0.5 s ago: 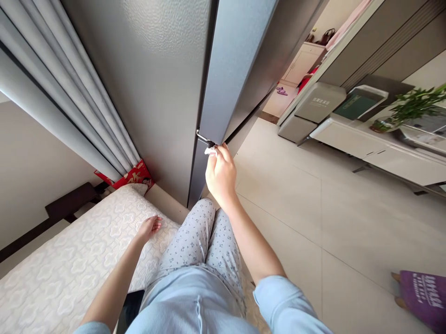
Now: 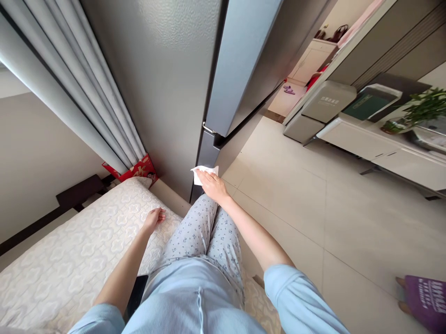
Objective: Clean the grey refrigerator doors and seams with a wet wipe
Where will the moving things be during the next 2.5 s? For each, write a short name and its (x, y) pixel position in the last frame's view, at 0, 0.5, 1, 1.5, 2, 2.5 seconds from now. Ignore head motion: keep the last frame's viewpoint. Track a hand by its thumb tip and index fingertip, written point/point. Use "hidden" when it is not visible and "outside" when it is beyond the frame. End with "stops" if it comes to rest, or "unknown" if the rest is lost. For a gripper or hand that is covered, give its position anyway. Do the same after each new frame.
white wet wipe: (205, 173) (214, 151) (203, 185) (229, 159) (204, 167) (210, 164)
left hand: (163, 206)/(165, 211) (163, 205)/(165, 211) (163, 205)/(165, 212) (154, 201)/(154, 198) (141, 202)/(132, 197) (131, 205)/(124, 200)
right hand: (204, 182)/(196, 171) (207, 164)/(201, 148) (200, 196)/(194, 189) (220, 175)/(218, 157) (200, 176)/(192, 166) (203, 175)/(197, 165)

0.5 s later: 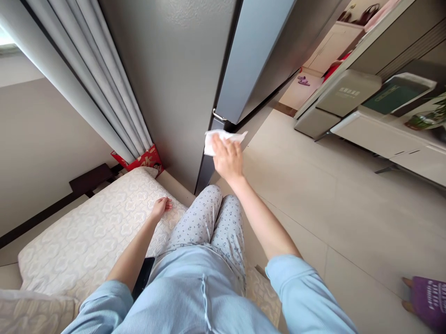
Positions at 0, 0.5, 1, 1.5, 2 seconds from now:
white wet wipe: (222, 141) (209, 176) (238, 149) (211, 159) (217, 155)
left hand: (169, 195)/(171, 201) (169, 195)/(171, 202) (160, 191)/(161, 188) (148, 191)/(140, 186) (139, 194)/(132, 189)
right hand: (214, 154)/(209, 138) (206, 187)/(200, 180) (229, 164)/(226, 147) (206, 168)/(199, 157) (210, 166)/(204, 155)

